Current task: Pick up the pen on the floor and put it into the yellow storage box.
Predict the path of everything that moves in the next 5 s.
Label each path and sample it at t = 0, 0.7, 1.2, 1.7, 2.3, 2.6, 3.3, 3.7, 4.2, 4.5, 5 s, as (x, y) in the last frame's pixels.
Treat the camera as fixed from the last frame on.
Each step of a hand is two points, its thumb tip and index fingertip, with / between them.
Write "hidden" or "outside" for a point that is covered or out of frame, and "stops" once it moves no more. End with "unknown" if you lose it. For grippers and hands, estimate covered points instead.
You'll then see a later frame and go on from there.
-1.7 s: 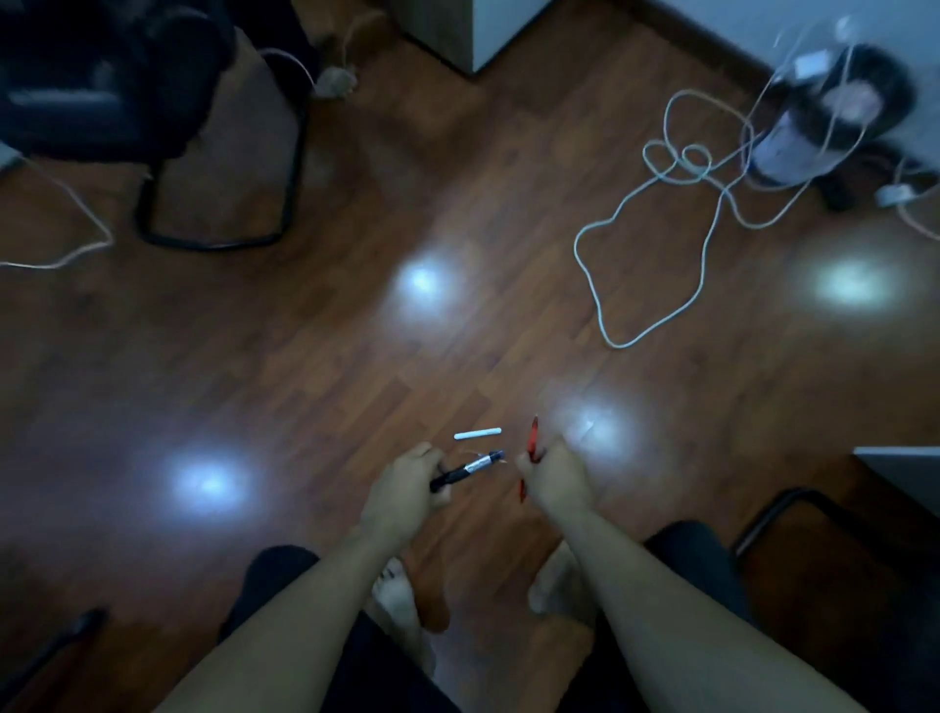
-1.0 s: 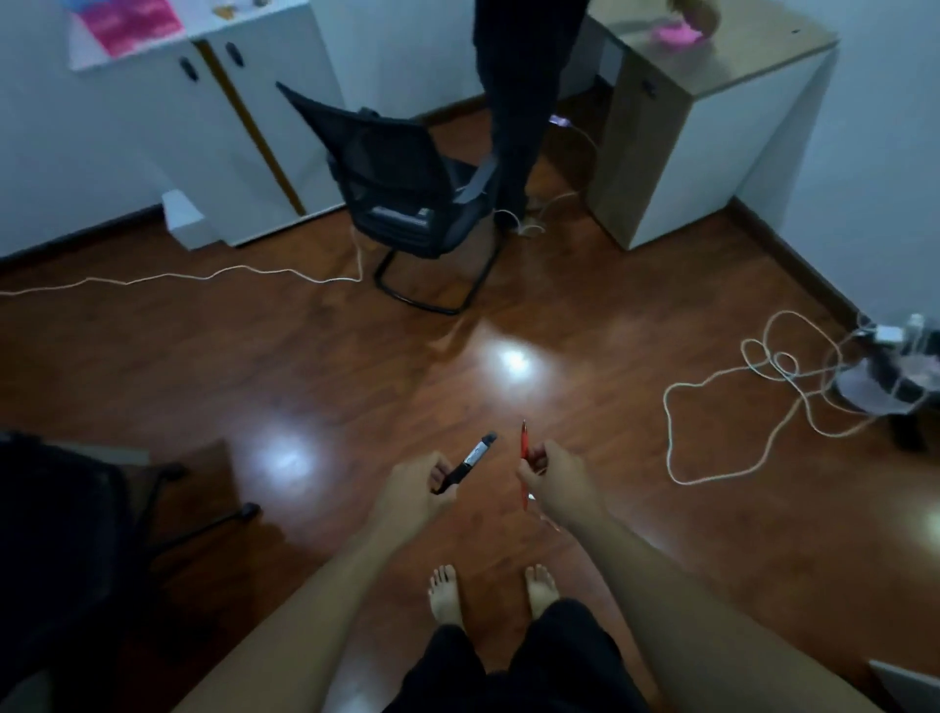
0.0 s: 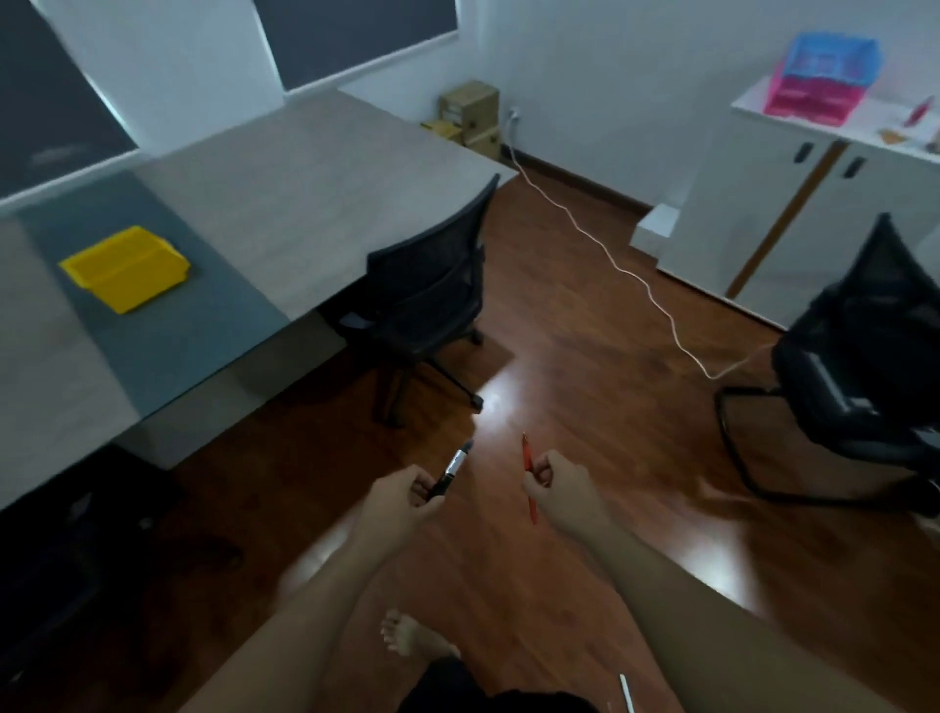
black marker with white label: (451, 469) (249, 388) (194, 331) (152, 273) (64, 232) (72, 244) (89, 254) (75, 237) hidden hidden hidden
red pen: (529, 475) (329, 376) (260, 314) (222, 260) (138, 219) (116, 233) hidden hidden hidden hidden hidden
left hand: (442, 504)/(432, 497) (252, 419)/(244, 412) (205, 355)/(193, 354) (168, 296)/(158, 295) (63, 252)/(61, 249) (56, 252)/(61, 253) (78, 257)/(78, 256) (63, 251)/(69, 253) (101, 281)/(107, 281) (133, 329)/(141, 327) (166, 342)/(179, 341)
right hand: (525, 480)/(532, 481) (327, 380)/(333, 379) (257, 314)/(262, 315) (221, 258)/(227, 259) (144, 222)/(143, 223) (115, 227)/(118, 234) (109, 247)/(107, 248) (121, 237)/(125, 239) (188, 269)/(191, 268) (238, 320)/(240, 319) (279, 345)/(279, 342)

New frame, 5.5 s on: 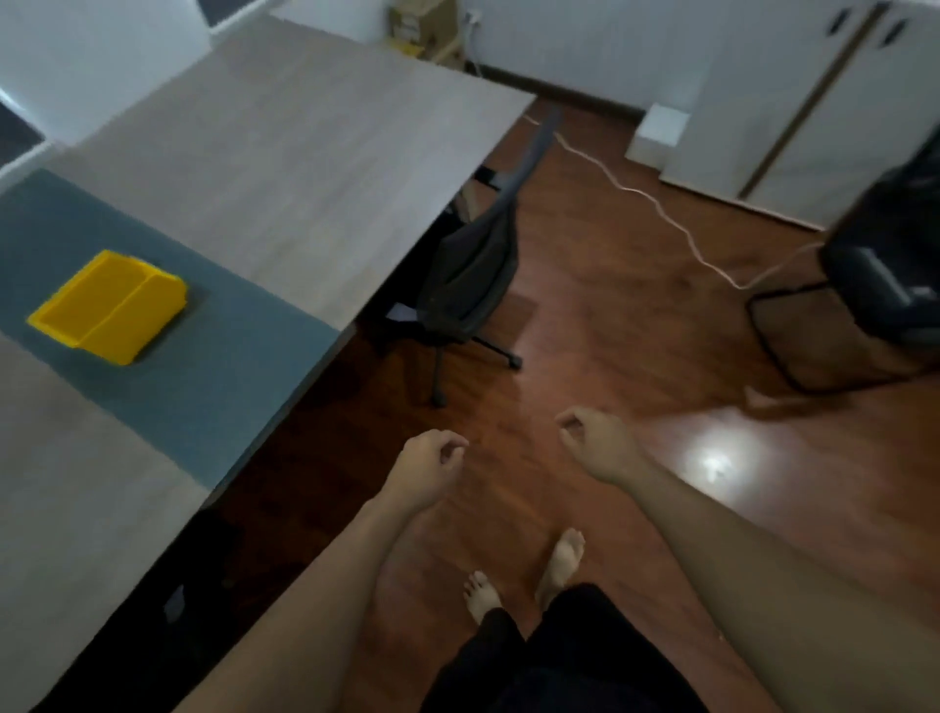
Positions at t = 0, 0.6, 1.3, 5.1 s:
clear pen: hidden (726, 626) (726, 626) (549, 563)
left hand: (461, 446)/(466, 444) (755, 481)/(750, 481) outside (541, 612)/(528, 583)
right hand: (564, 435)/(559, 426) (907, 552)/(897, 540) outside unknown

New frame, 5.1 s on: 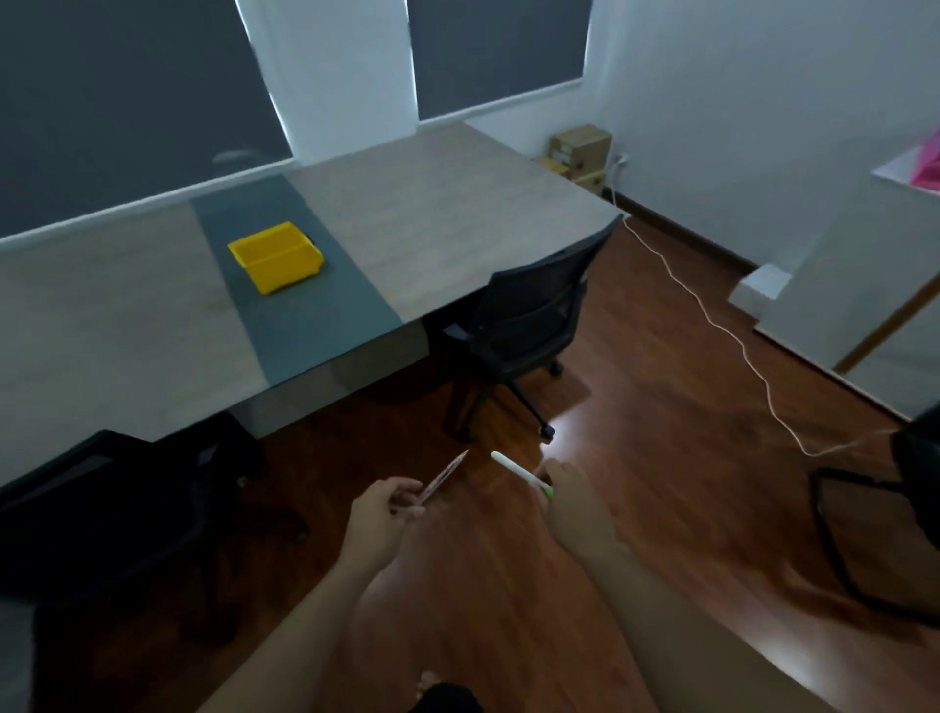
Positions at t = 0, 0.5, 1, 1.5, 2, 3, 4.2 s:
white pen with green end: hidden (414, 395) (356, 321) (340, 273) (325, 244) (269, 230) (258, 228)
clear pen: (441, 479) (338, 412) (287, 343) (277, 295) (258, 256) (262, 250) (253, 237)
left hand: (420, 512)/(420, 489) (325, 441)/(323, 424) (280, 364)/(278, 355) (276, 312)/(272, 305) (254, 270)/(252, 266) (246, 249)/(250, 250) (238, 240)/(234, 249)

